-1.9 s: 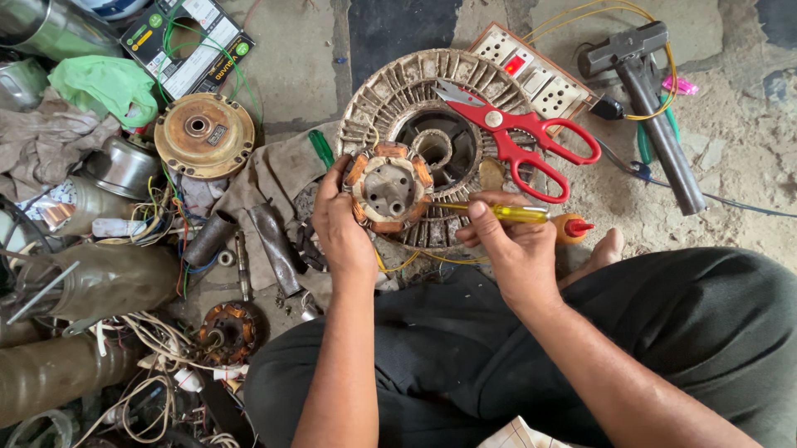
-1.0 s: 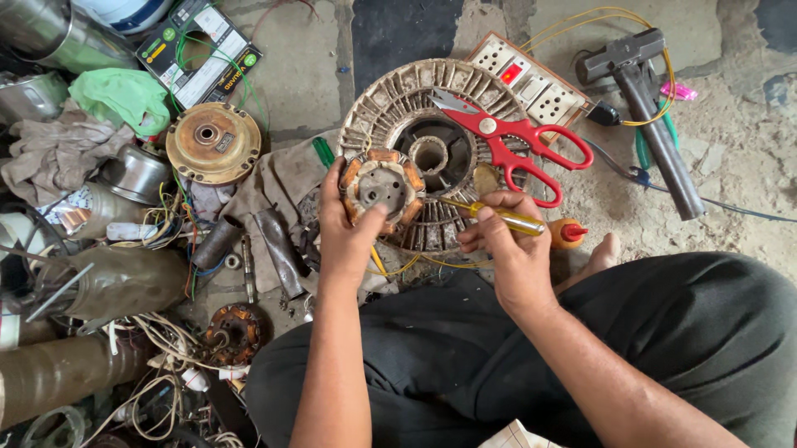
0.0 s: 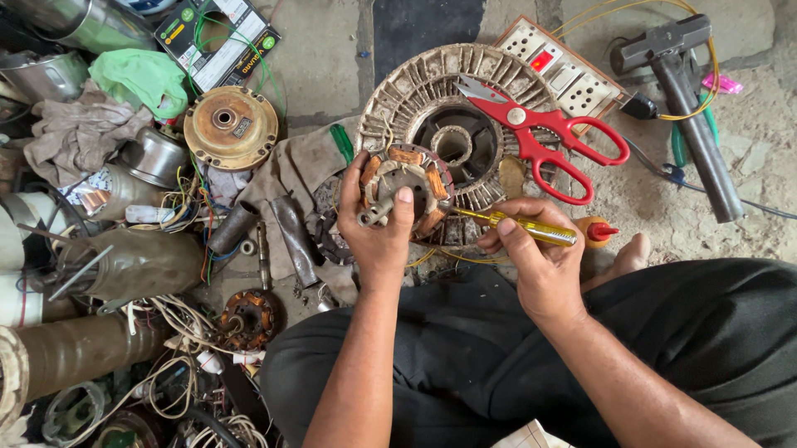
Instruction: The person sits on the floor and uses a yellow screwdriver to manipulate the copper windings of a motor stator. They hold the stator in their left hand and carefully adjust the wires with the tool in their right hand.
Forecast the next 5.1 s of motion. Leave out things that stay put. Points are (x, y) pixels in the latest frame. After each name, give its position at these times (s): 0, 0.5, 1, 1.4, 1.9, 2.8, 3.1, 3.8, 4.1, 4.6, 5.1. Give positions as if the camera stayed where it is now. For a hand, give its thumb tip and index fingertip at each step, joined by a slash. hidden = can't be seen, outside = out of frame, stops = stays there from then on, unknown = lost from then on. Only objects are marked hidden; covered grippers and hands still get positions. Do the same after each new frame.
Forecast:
copper-wound motor stator with shaft: (406, 190) (402, 192) (401, 194) (411, 199) (414, 201) (411, 200) (412, 201) (414, 203) (415, 204) (406, 208) (415, 201)
yellow screwdriver: (521, 225) (515, 221) (528, 218) (533, 218) (533, 213) (529, 212) (529, 211) (534, 212) (535, 213) (619, 121) (534, 134)
left hand: (407, 190)/(366, 153) (405, 188)/(367, 155) (414, 195)/(364, 155) (428, 203)/(369, 158) (431, 204)/(373, 157) (425, 205)/(371, 158) (425, 205)/(373, 159) (432, 209)/(374, 160) (433, 210)/(376, 163) (427, 208)/(362, 165) (446, 211)/(372, 170)
right hand: (507, 222)/(502, 211) (512, 217)/(500, 205) (521, 216)/(511, 201) (526, 214)/(516, 199) (531, 210)/(520, 193) (528, 206)/(513, 193) (528, 206)/(512, 194) (533, 207)/(518, 193) (535, 210)/(520, 197) (613, 107)/(606, 124) (529, 135)/(525, 120)

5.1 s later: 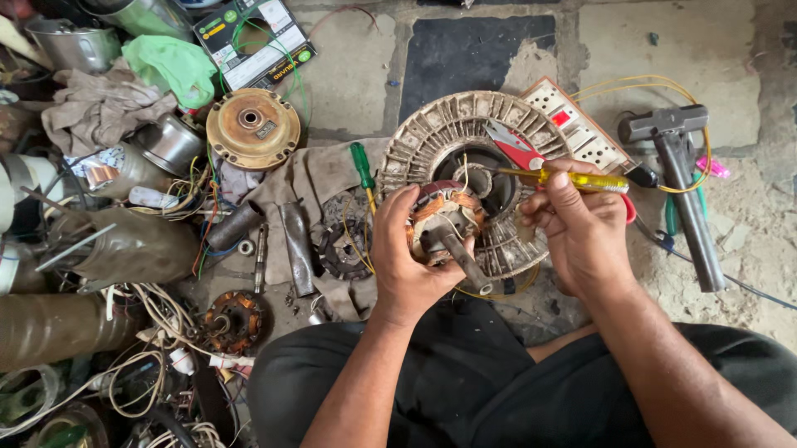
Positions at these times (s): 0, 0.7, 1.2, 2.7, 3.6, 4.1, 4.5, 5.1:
copper-wound motor stator with shaft: (446, 224) (453, 221) (458, 221) (464, 231) (460, 223) (458, 228) (469, 232) (471, 235)
yellow screwdriver: (563, 179) (587, 182) (569, 197) (557, 177) (533, 198) (525, 200) (529, 218) (525, 219)
left hand: (471, 238)/(412, 189) (479, 244)/(425, 203) (488, 246)/(438, 205) (488, 249)/(428, 196) (479, 247)/(436, 188) (444, 228)/(443, 192) (454, 227)/(453, 194) (464, 236)/(461, 199)
right hand: (559, 179)/(556, 165) (582, 182)/(575, 180) (544, 203)/(548, 188) (527, 190)/(510, 174) (502, 213)/(489, 194) (498, 215)/(486, 197) (508, 219)/(498, 201) (500, 227)/(503, 211)

